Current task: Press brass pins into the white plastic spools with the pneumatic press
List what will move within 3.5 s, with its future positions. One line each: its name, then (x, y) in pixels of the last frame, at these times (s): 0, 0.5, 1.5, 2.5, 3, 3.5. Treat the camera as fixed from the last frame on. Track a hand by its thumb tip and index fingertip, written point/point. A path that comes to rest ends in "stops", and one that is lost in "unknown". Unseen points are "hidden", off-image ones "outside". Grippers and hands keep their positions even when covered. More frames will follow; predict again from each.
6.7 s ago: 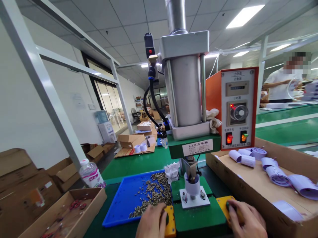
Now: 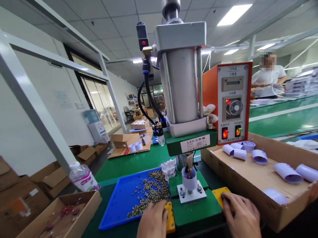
white plastic spool: (189, 179) (189, 179) (189, 221) hidden hidden hidden
left hand: (162, 203)/(165, 198) (158, 194)/(161, 192) (164, 191)/(166, 191) (164, 185)/(166, 187) unknown
right hand: (224, 200)/(223, 193) (210, 189)/(207, 182) (180, 235)/(187, 205) outside unknown

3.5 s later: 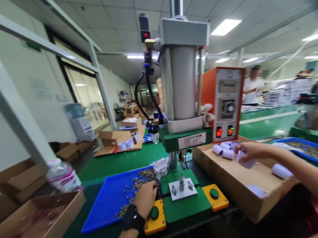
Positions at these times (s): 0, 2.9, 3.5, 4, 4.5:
left hand: (154, 188)/(156, 190) (147, 174)/(149, 173) unknown

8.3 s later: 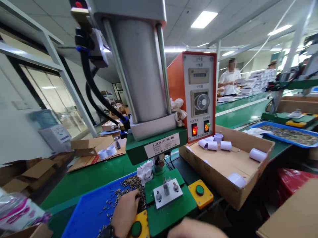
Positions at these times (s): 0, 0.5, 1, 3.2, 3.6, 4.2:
white plastic spool: (226, 145) (221, 143) (216, 128) (163, 181) stops
right hand: outside (222, 146)/(216, 138) (210, 131)/(208, 123) unknown

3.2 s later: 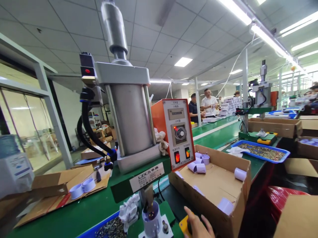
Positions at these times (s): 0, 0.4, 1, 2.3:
white plastic spool: (152, 219) (152, 219) (155, 222) (158, 227)

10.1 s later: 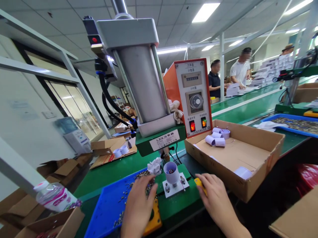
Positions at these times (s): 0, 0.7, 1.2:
left hand: (157, 185)/(156, 179) (155, 221)/(152, 209) (149, 196)/(149, 193)
right hand: (197, 186)/(193, 176) (205, 195)/(202, 184) (204, 191)/(200, 181)

